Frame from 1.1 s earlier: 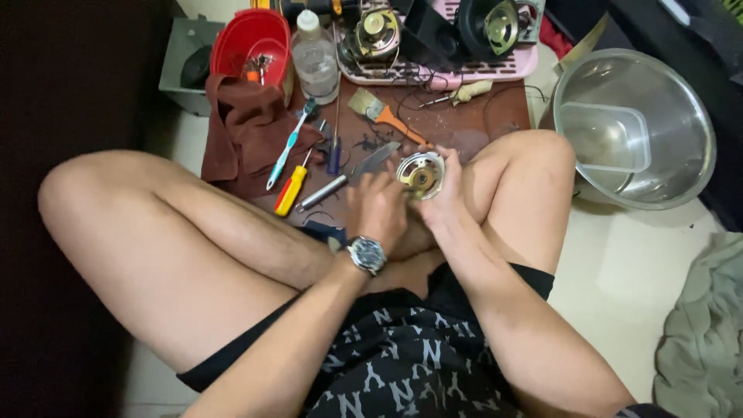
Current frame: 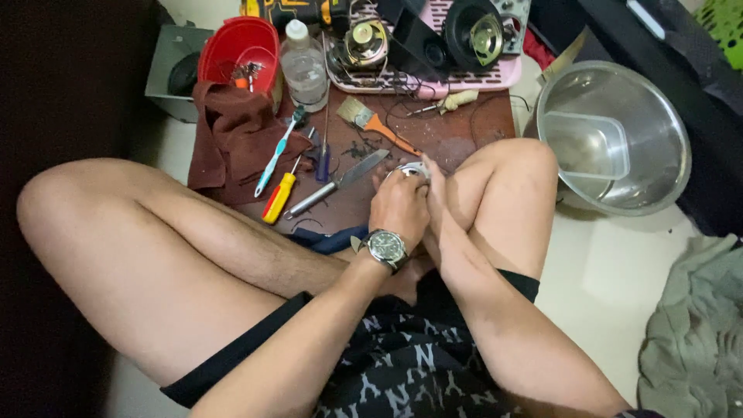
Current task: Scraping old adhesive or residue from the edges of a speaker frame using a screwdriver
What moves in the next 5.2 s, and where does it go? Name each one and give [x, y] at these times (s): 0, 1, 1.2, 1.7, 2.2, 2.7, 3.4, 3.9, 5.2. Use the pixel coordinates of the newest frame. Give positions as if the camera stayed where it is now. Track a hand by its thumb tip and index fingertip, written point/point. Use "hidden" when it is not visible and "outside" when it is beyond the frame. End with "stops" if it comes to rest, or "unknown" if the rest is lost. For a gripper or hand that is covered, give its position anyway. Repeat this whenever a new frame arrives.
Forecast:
small round metal speaker frame: [411, 175] [415, 177] [411, 176] [411, 178] [402, 180] [403, 188] [366, 197] [353, 216] [374, 196]
left hand: [423, 189]/[422, 188] [423, 194]/[425, 190] [420, 191]/[424, 186] [421, 196]/[423, 196] [426, 204]/[423, 200] [429, 215]/[425, 190] [333, 201]/[336, 205] [319, 175]/[318, 175] [356, 190]/[351, 186]
right hand: [424, 157]/[410, 162] [425, 166]/[404, 172] [427, 158]/[405, 164] [428, 152]/[406, 158] [429, 152]/[398, 161] [436, 157]/[411, 176] [346, 196]/[360, 182] [343, 226]/[352, 202] [369, 182]/[368, 191]

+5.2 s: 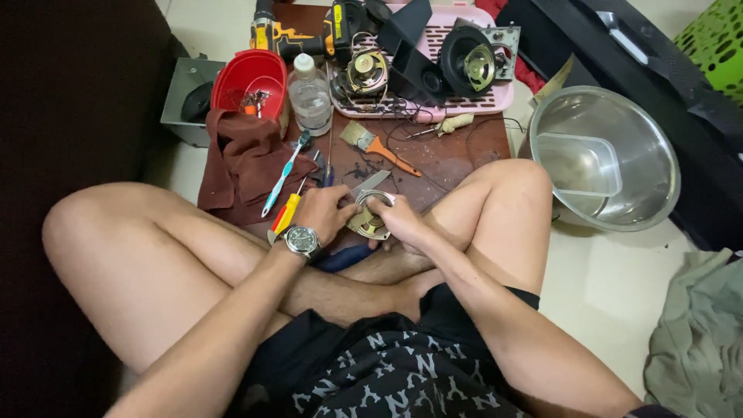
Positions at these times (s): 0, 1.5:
right hand: [366, 203]/[366, 211] [391, 185]/[382, 206]

